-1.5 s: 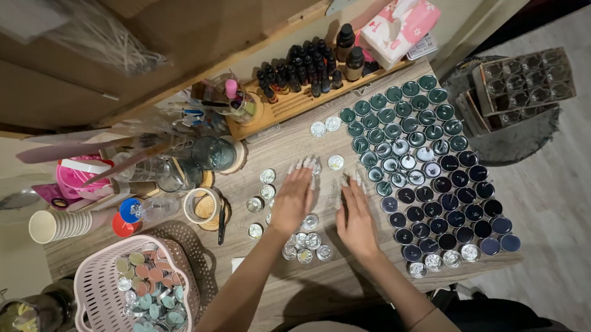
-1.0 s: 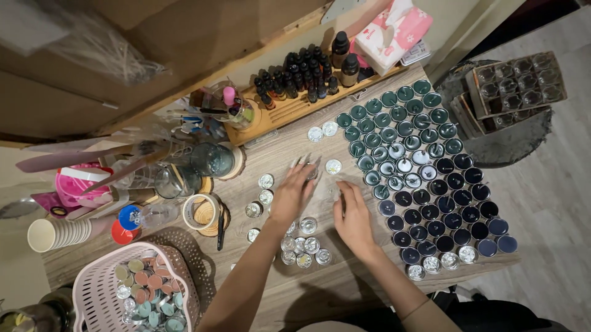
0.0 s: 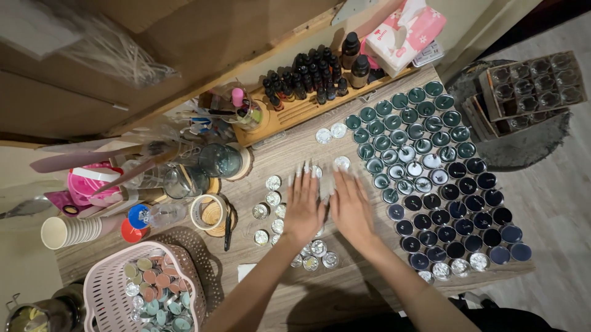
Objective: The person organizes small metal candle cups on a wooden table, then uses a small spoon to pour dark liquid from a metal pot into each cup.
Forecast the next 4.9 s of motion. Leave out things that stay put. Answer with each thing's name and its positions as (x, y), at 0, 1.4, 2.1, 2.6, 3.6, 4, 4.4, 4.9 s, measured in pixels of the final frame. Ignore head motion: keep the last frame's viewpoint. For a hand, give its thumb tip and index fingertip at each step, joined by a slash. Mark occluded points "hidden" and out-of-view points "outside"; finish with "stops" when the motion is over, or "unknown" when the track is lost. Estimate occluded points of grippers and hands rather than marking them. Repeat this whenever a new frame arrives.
small silver candle cup: (342, 164) (345, 144) stops
small silver candle cup: (315, 172) (322, 161) (332, 151) stops
small silver candle cup: hidden (310, 196) (310, 196) (310, 196) (306, 187) (321, 184) stops
left hand: (325, 200)/(314, 174) (305, 164)/(296, 160) (316, 146)/(310, 139) (314, 144)/(307, 137) (325, 211)/(315, 185) (321, 201)/(308, 173) (339, 211)/(321, 181) (316, 192)/(315, 171)
right hand: (335, 194)/(337, 172) (349, 168)/(343, 159) (345, 170)/(337, 168) (345, 170)/(336, 168) (337, 202)/(343, 175) (342, 214)/(344, 192) (357, 210)/(357, 192) (355, 189)/(353, 178)

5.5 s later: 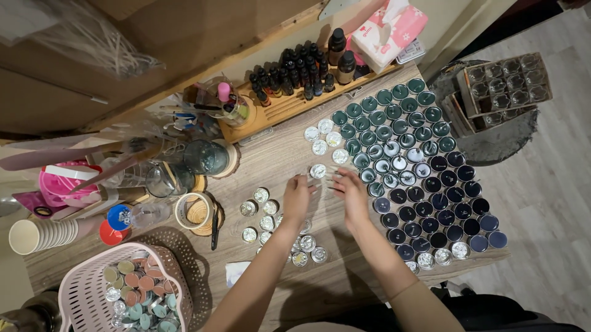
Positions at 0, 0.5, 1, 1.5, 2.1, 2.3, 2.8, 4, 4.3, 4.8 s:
small silver candle cup: hidden hidden hidden hidden hidden (306, 234) (307, 195) (344, 175) stops
small silver candle cup: hidden hidden hidden hidden hidden hidden (295, 200) (328, 187) (330, 184) (334, 179)
left hand: (303, 177)/(307, 177) (307, 165)/(310, 166) (299, 159)/(304, 161) (276, 238)/(270, 215) (281, 231)/(283, 217) (280, 227)/(278, 214) (294, 209)/(296, 191) (313, 207)/(303, 190) (320, 195)/(319, 188) (326, 188)/(324, 180)
right hand: (342, 179)/(339, 170) (342, 179)/(344, 169) (340, 179)/(341, 169) (306, 247)/(295, 228) (306, 234)/(300, 224) (317, 231)/(323, 217) (327, 217)/(329, 210) (338, 216)/(343, 199) (344, 201)/(347, 189) (342, 202)/(349, 189)

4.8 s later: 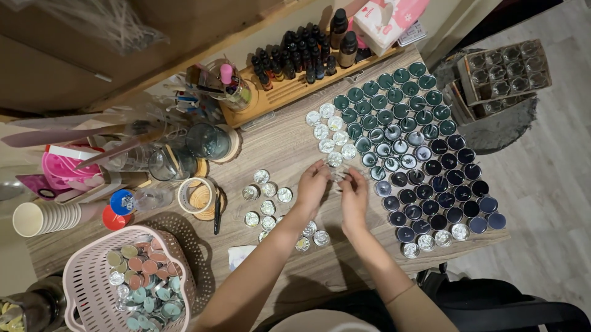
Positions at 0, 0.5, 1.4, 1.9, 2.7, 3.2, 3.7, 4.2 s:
small silver candle cup: hidden hidden (314, 191) (321, 190) (350, 173) (351, 163) stops
small silver candle cup: hidden hidden (330, 200) (324, 204) (321, 185) (336, 177) (338, 168) (338, 168)
left hand: (326, 168)/(325, 161) (271, 178)/(266, 169) (322, 217)/(317, 190) (297, 221)/(299, 195) (313, 197)/(307, 183) (323, 186)/(321, 177) (318, 189)/(314, 180) (254, 202)/(243, 186)
right hand: (343, 182)/(350, 170) (323, 178)/(320, 165) (337, 227)/(340, 201) (334, 243)/(327, 218) (339, 199)/(353, 176) (350, 200)/(364, 175) (341, 195)/(341, 187) (298, 215)/(294, 192)

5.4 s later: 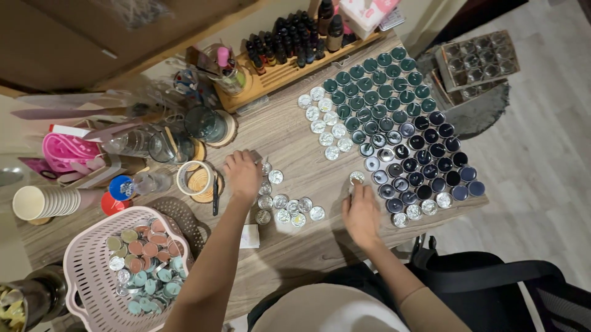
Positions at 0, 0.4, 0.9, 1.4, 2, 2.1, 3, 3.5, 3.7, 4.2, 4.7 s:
small silver candle cup: (356, 179) (352, 165) (356, 159) (356, 159) (361, 157) (359, 157) (352, 154) stops
small silver candle cup: (275, 176) (298, 173) (312, 175) (324, 177) hidden hidden (339, 163) stops
small silver candle cup: hidden hidden hidden hidden hidden hidden hidden (275, 178) (275, 178) (276, 180) (336, 185)
left hand: (262, 164)/(245, 151) (294, 166)/(288, 163) (327, 172)/(317, 166) (317, 169)/(310, 166) (317, 167)/(311, 164) (315, 169)/(309, 164) (294, 180)/(289, 176) (245, 204)/(243, 200) (237, 203)/(233, 198) (245, 172)/(233, 177) (238, 176)/(237, 183)
right hand: (348, 198)/(357, 180) (350, 189)/(360, 166) (358, 201)/(364, 183) (357, 179)/(357, 171) (340, 195)/(342, 170) (337, 194)/(343, 168) (365, 204)/(364, 188) (351, 186)/(344, 180) (328, 194)/(328, 185) (280, 180)/(284, 168) (340, 192)/(344, 188)

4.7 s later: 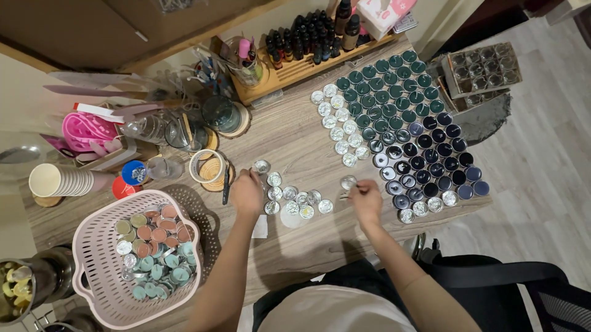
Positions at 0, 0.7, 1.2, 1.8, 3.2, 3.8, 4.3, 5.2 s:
small silver candle cup: (348, 183) (365, 182) (365, 182) (377, 178) (376, 167) stops
small silver candle cup: (261, 167) (266, 169) (300, 170) (336, 171) (360, 177) stops
small silver candle cup: (325, 206) (325, 206) (325, 206) (325, 206) (325, 206) (325, 206) (325, 206) (346, 203)
left hand: (254, 169)/(251, 177) (265, 175)/(263, 166) (339, 182)/(340, 172) (333, 170)/(330, 162) (358, 180)/(349, 173) (336, 179)/(323, 166) (300, 202)/(287, 191) (328, 194)/(318, 185)
right hand: (353, 189)/(356, 186) (376, 191)/(374, 189) (378, 199)/(368, 198) (389, 191)/(375, 188) (379, 192)/(375, 188) (360, 199)/(360, 193) (359, 195)/(357, 187) (351, 214)/(358, 200)

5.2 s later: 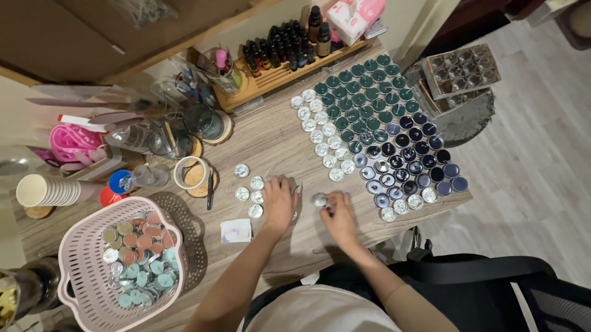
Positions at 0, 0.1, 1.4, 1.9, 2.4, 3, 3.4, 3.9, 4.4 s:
small silver candle cup: (319, 200) (338, 197) (358, 176) (358, 176) (358, 176) (358, 176) (358, 176) hidden hidden
left hand: (297, 192)/(288, 183) (303, 190)/(298, 182) (335, 189)/(336, 190) (333, 191)/(331, 187) (266, 227)/(262, 217) (242, 237)/(240, 226) (238, 239)/(237, 230) (240, 236)/(240, 228) (244, 230)/(242, 220)
right hand: (322, 211)/(327, 196) (338, 208)/(345, 197) (367, 201)/(360, 199) (366, 203)/(361, 194) (318, 208)/(324, 181) (313, 185)/(329, 161) (313, 176)/(322, 149) (301, 154)/(301, 128) (301, 157)/(301, 130)

